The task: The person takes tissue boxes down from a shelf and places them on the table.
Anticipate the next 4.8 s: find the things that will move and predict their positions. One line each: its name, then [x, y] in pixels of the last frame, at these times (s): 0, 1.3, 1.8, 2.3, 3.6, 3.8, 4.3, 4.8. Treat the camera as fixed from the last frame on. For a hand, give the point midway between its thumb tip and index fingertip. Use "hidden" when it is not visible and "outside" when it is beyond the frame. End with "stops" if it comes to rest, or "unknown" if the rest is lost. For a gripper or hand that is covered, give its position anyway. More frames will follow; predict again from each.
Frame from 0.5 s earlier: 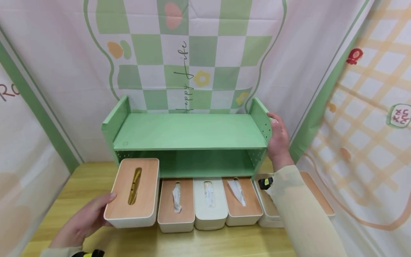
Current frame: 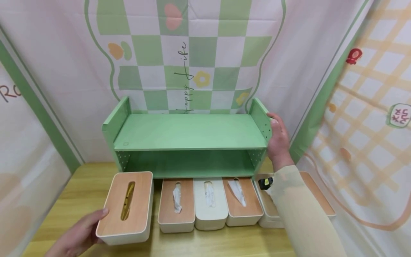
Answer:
white tissue box with wooden lid and gold slot: [127, 206] [136, 214] [138, 213] [139, 212] [141, 210] [141, 210] [141, 206] [141, 205]
left hand: [122, 212] [131, 220] [134, 220] [135, 218] [145, 220] [150, 230] [151, 230] [151, 223]

